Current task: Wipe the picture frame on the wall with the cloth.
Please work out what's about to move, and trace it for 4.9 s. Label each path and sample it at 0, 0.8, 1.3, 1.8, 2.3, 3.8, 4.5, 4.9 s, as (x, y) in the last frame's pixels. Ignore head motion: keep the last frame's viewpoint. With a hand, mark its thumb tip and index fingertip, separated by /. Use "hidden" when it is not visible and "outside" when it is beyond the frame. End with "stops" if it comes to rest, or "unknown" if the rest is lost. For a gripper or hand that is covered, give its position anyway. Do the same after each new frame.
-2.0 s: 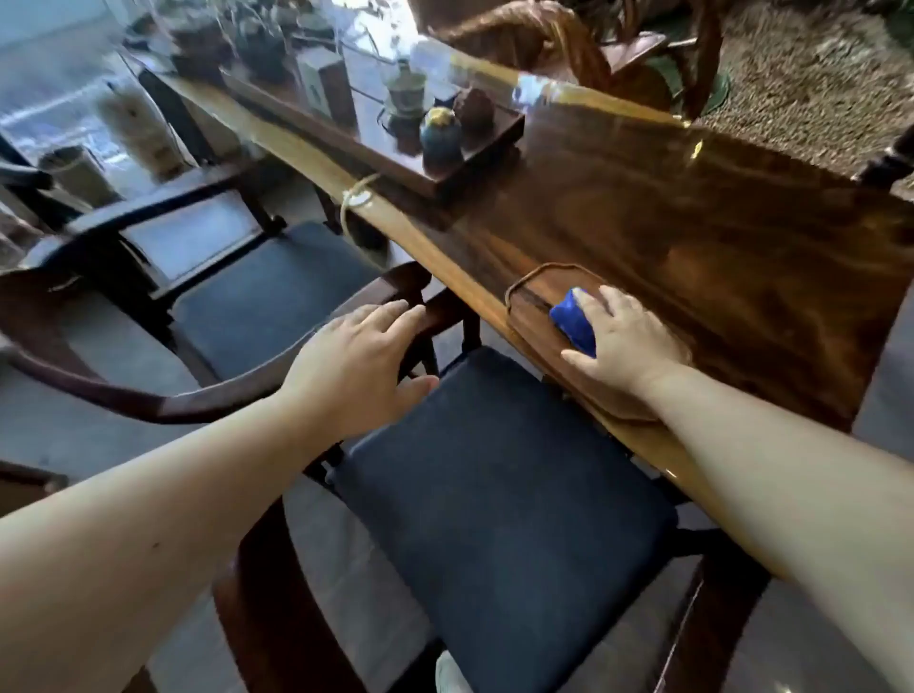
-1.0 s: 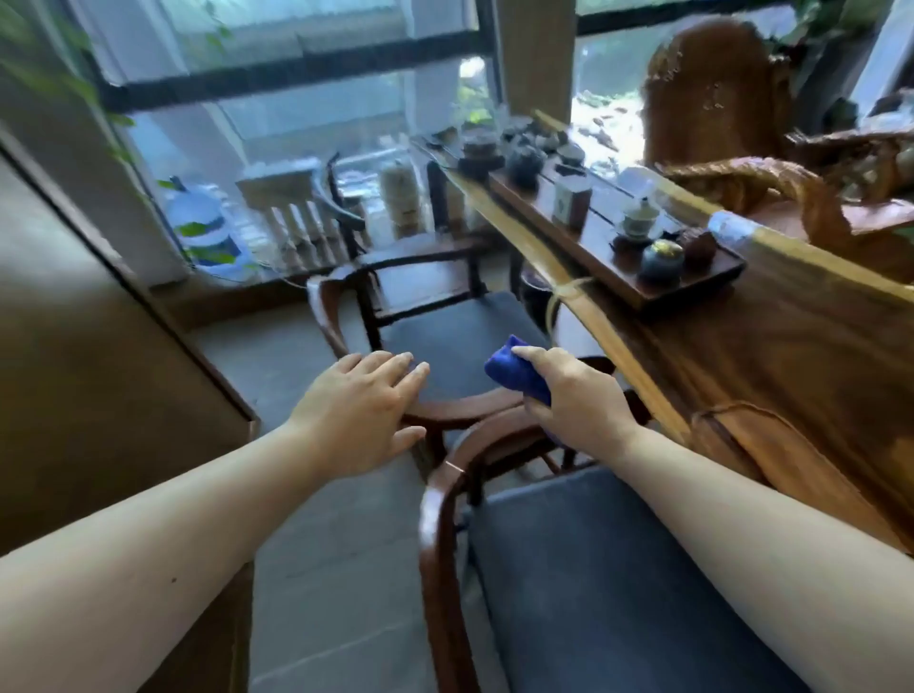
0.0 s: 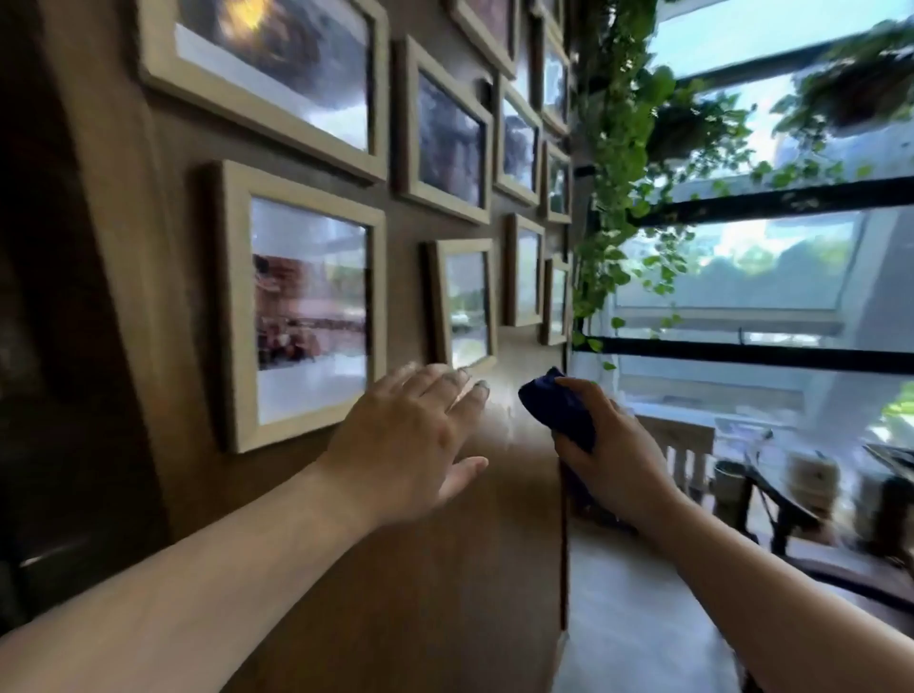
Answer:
blue cloth: (558, 409) outside (326, 36) outside (244, 43) (372, 286) (321, 315) (364, 353)
left hand: (484, 461)/(472, 387) (276, 58)/outside (254, 99)/outside (250, 99)/outside (254, 95)/outside (255, 282)/(234, 186) (246, 266)/(239, 182) (248, 266)/(238, 182)
right hand: (556, 433)/(556, 381) (313, 15)/outside (335, 55)/outside (252, 38)/outside (262, 91)/(228, 15) (376, 294)/(368, 252) (328, 346)/(310, 295) (364, 376)/(355, 334)

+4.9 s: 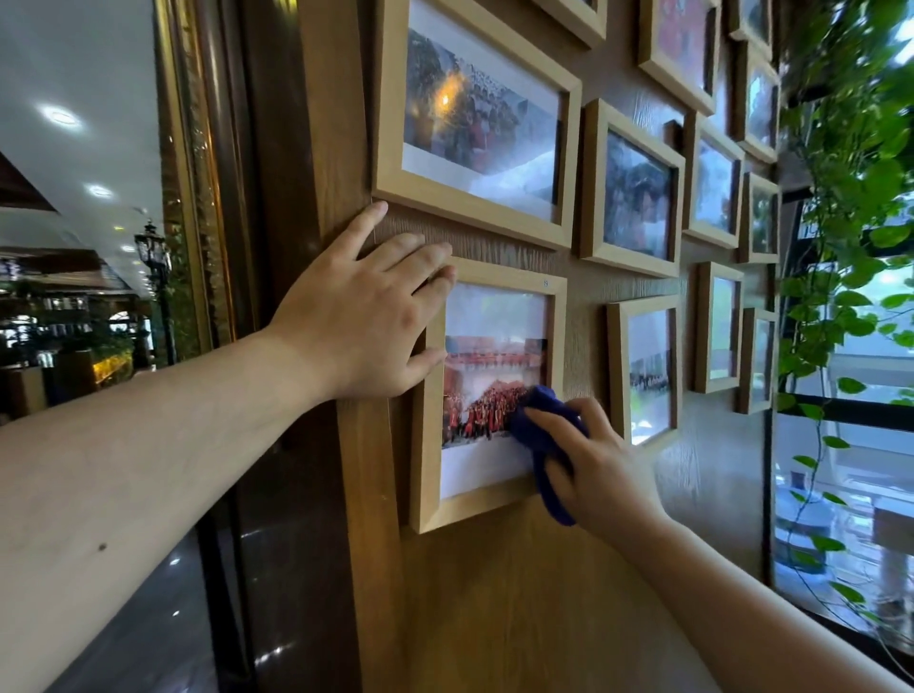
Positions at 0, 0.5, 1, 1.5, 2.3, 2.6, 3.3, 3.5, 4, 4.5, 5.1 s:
blue cloth: (541, 432) (525, 462) (595, 456) (679, 413) (646, 341) (659, 348) (682, 374) (654, 407) (664, 430) (695, 423) (679, 250)
left hand: (442, 348)/(437, 267) (436, 350)/(438, 267) (453, 357)/(461, 278) (602, 372)/(601, 299) (642, 364)/(639, 294) (633, 369)/(631, 300) (628, 373)/(623, 305) (628, 373)/(623, 305) (633, 372)/(631, 302) (636, 369)/(632, 302) (645, 252)/(629, 176)
right hand: (540, 458)/(532, 410) (536, 499)/(513, 459) (602, 490)/(584, 435) (682, 425)/(671, 382) (644, 358)/(642, 322) (660, 363)/(655, 336) (675, 378)/(676, 357) (652, 423)/(643, 395) (665, 450)/(653, 423) (693, 430)/(684, 409) (676, 259)/(673, 229)

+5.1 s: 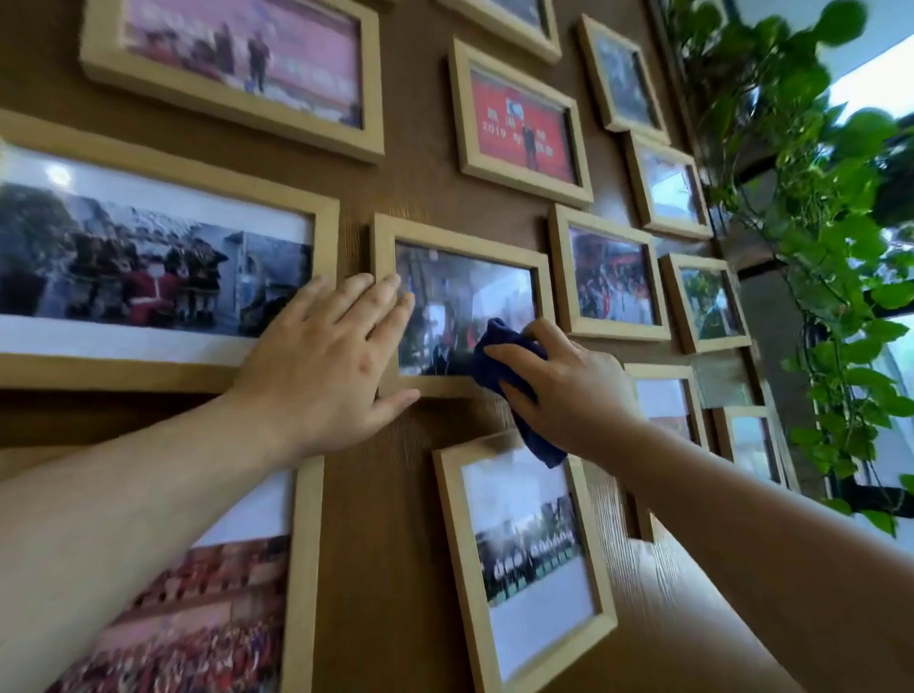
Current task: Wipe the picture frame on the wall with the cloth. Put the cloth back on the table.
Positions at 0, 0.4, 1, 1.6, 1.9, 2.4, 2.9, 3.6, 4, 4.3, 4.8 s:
blue cloth: (508, 372) (433, 272) (515, 302) (482, 323) (523, 340) (461, 356) (559, 353) (892, 563) hidden hidden hidden
left hand: (420, 390)/(399, 295) (415, 377)/(368, 285) (418, 380)/(389, 263) (422, 380)/(387, 268) (422, 381)/(386, 264) (428, 378)/(385, 266) (441, 380)/(413, 280) (728, 668)/(679, 485) unknown
right hand: (504, 384)/(497, 346) (431, 270)/(434, 233) (521, 293)/(524, 267) (474, 335)/(465, 300) (515, 341)/(514, 313) (464, 367)/(445, 338) (556, 360)/(542, 332) (888, 548)/(818, 443) unknown

